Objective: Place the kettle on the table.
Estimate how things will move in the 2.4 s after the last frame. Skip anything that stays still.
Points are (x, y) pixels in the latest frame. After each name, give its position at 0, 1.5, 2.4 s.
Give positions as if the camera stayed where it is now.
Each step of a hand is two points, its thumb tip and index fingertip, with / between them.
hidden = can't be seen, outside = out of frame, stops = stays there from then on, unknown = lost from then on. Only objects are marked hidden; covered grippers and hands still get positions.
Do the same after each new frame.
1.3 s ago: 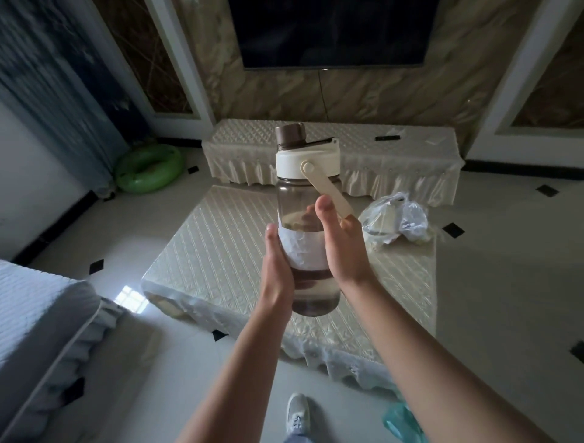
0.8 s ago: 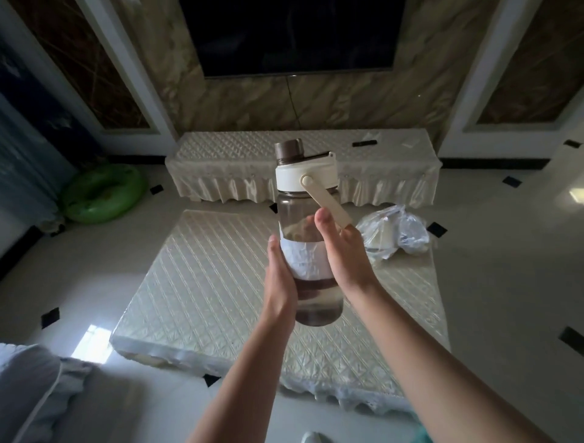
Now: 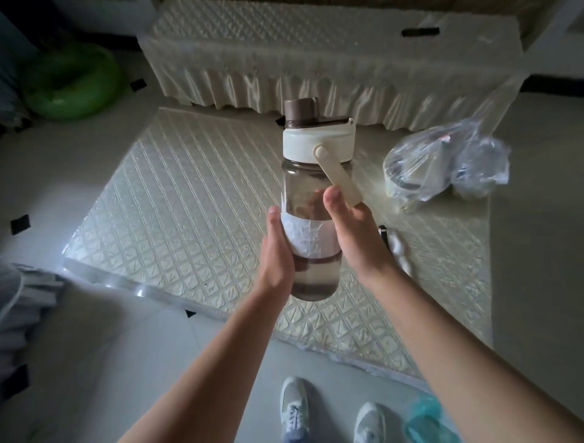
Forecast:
translucent water bottle with white lid: (315, 206) (333, 257) (343, 267)
left hand: (273, 205)/(311, 211) (313, 258)/(329, 259) (319, 264)/(331, 277)
right hand: (328, 189)/(309, 204) (333, 263)/(341, 245) (343, 282)/(347, 263)

